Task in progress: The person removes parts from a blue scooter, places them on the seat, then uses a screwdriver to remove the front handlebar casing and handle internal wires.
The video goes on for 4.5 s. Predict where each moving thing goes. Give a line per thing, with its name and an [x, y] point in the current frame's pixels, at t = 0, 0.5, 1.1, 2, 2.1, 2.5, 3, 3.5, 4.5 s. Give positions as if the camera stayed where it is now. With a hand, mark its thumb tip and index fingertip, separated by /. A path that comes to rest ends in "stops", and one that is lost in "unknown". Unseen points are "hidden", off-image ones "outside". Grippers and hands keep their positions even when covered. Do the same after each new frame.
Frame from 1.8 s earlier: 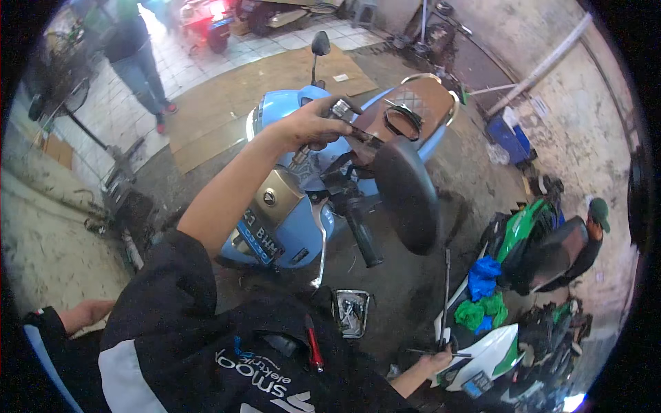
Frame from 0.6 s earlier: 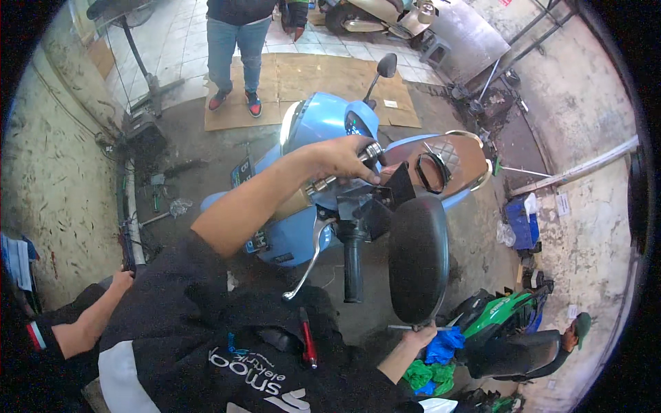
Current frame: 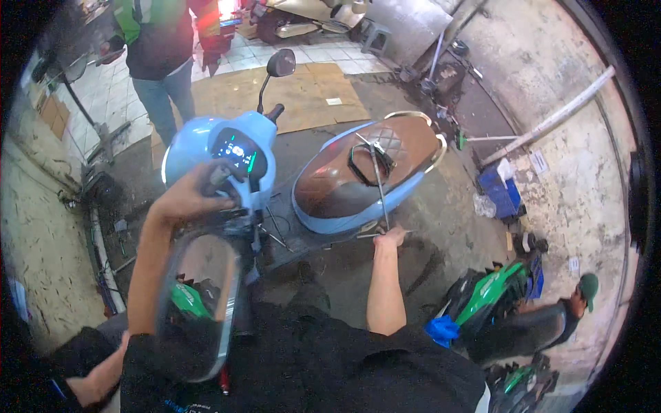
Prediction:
T-handle socket wrench: [380, 188] [397, 144] [381, 150] stops
chrome socket wrench: [219, 176] [201, 186] [197, 184] [212, 170] [204, 171] [179, 323] [269, 270] [251, 249] [257, 253]
dark flat phone holder: [255, 208] [255, 208] [255, 208] [260, 228] [257, 227] [247, 223] [261, 226] [253, 211] [249, 210]
left hand: [231, 207]/[237, 172] [219, 215]/[216, 188] [221, 213]/[217, 187] [231, 198]/[225, 177] [226, 194]/[217, 177] [195, 310]/[184, 305] [284, 237]/[247, 245] [269, 228]/[232, 226] [271, 228]/[238, 231]
right hand: [399, 221]/[394, 216] [415, 166]/[413, 172] [402, 167]/[411, 173] [263, 158]/[254, 162] [251, 162]/[245, 168] [234, 203]/[237, 205] [233, 206]/[228, 206] stops

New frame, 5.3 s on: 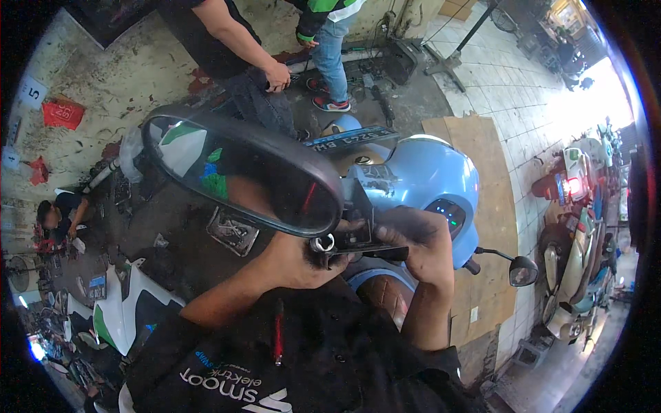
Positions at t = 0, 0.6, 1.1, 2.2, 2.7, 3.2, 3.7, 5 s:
chrome socket wrench: [323, 244] [324, 244] [324, 243] [298, 247] [319, 261] [321, 330] [364, 369] hidden
dark flat phone holder: [372, 251] [369, 249] [369, 249] [338, 256] [343, 280] [329, 349] [365, 385] [379, 404]
left hand: [351, 264]/[357, 226] [351, 264]/[357, 225] [344, 263]/[353, 226] [323, 269]/[325, 238] [327, 295]/[332, 275] [308, 339]/[326, 337] [352, 382]/[364, 380] [355, 391]/[390, 388]
right hand: [380, 231]/[378, 224] [400, 224]/[384, 232] [406, 234]/[383, 228] [342, 265]/[351, 257] [340, 295]/[354, 283] [337, 354]/[337, 346] [367, 400]/[370, 394] outside

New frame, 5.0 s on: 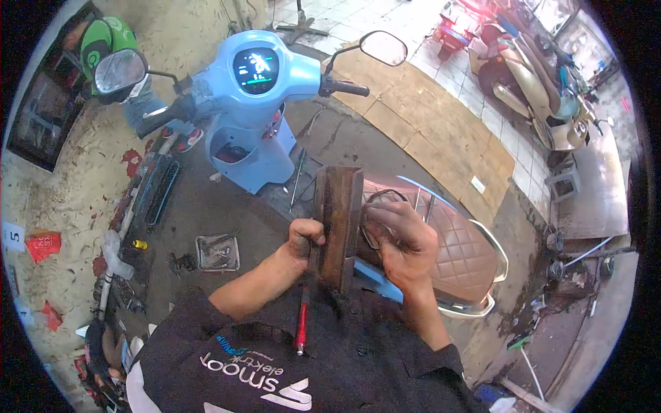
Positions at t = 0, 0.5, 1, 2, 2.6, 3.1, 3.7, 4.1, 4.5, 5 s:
dark flat phone holder: [338, 227] [338, 233] [347, 235] [335, 256] [352, 245] [362, 244] [358, 242] stops
small black mounting clamp: [370, 229] [369, 235] [380, 244] [365, 256] [365, 258] [374, 257] [372, 253] stops
left hand: [308, 236]/[351, 215] [314, 241]/[352, 220] [323, 245]/[355, 217] [343, 243]/[352, 243] [349, 256]/[360, 244] [360, 252]/[369, 242] [356, 249]/[364, 239] [353, 250]/[361, 240] stops
right hand: [373, 226]/[373, 211] [371, 229]/[376, 213] [375, 237]/[381, 222] [360, 256]/[361, 246] [359, 256]/[361, 245] [373, 253]/[376, 241] [369, 252]/[371, 240] [363, 253]/[367, 245] stops

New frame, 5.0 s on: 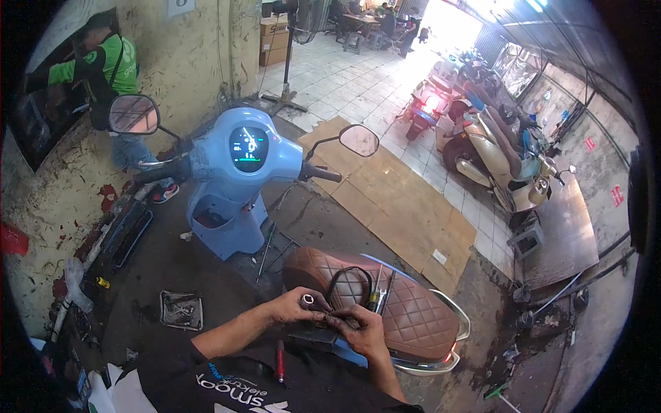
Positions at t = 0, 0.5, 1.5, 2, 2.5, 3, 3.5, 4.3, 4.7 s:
chrome socket wrench: [308, 300] [307, 299] [307, 302] [308, 302] [300, 317] [322, 321] [396, 306] [387, 303] [385, 305]
dark flat phone holder: [325, 312] [324, 311] [327, 312] [323, 325] [421, 317] stops
small black mounting clamp: [337, 321] [339, 321] [347, 322] [343, 339] [433, 323] [355, 327] [294, 292] [219, 261] [174, 153]
left hand: [323, 319]/[328, 311] [323, 317]/[327, 310] [323, 320]/[326, 314] [320, 313]/[324, 309] [318, 309]/[319, 305] [327, 303]/[326, 303] [304, 300]/[301, 289] [232, 263]/[221, 250] [184, 165]/[170, 140]
right hand: [333, 321]/[336, 312] [336, 321]/[338, 312] [334, 319]/[339, 314] [331, 334]/[337, 316] [425, 321]/[431, 317] [350, 330]/[356, 322] [391, 313]/[397, 314] [386, 311]/[402, 305] [335, 248]/[340, 244]

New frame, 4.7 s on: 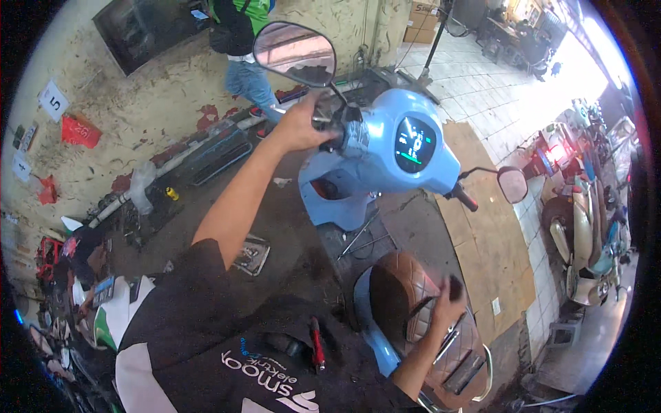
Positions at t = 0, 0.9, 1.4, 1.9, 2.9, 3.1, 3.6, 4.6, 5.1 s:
small black mounting clamp: [325, 114] [330, 125] [400, 290] [440, 371] [447, 294] [427, 269] [350, 305] [390, 357] [410, 381]
left hand: [335, 132]/[324, 96] [342, 128]/[342, 112] [316, 111]/[321, 93] [311, 104]/[317, 93] [346, 128]/[337, 106] [356, 152]/[349, 120] [210, 309]/[205, 307] [243, 250]/[238, 249] [253, 254]/[249, 256]
right hand: [445, 280]/[450, 276] [367, 134]/[369, 125] [396, 284]/[401, 282] [438, 366]/[444, 366] [440, 291]/[444, 289] [416, 266]/[418, 264] [342, 307]/[347, 304] [351, 387]/[353, 392] [405, 378]/[410, 379]

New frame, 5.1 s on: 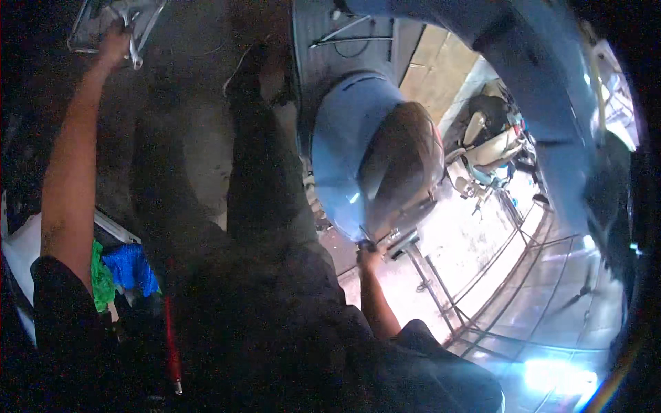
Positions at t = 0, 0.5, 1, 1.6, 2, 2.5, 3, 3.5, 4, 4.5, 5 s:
small black mounting clamp: [366, 246] [393, 222] [385, 219] [411, 253] [306, 93] [158, 84] [350, 140] [394, 171] [574, 236] hidden hidden
silver open-end wrench: [128, 41] [85, 142] [84, 209] [66, 156] [69, 201] [87, 231] [53, 147] [405, 150] [525, 172] [573, 244] [582, 274]
left hand: [129, 23]/[120, 26] [85, 132]/[84, 137] [80, 194]/[78, 186] [74, 145]/[71, 143] [75, 201]/[67, 199] [90, 230]/[89, 226] [62, 118]/[72, 109] [436, 171]/[406, 130] [572, 239]/[562, 169] unknown
right hand: [362, 242]/[364, 242] [384, 222]/[399, 220] [382, 219]/[394, 219] [407, 247]/[420, 252] [293, 118]/[316, 82] [148, 108]/[162, 59] [334, 145]/[337, 123] [404, 175]/[387, 146] [505, 227]/[481, 189] [566, 269]/[561, 234] [573, 290]/[576, 273]

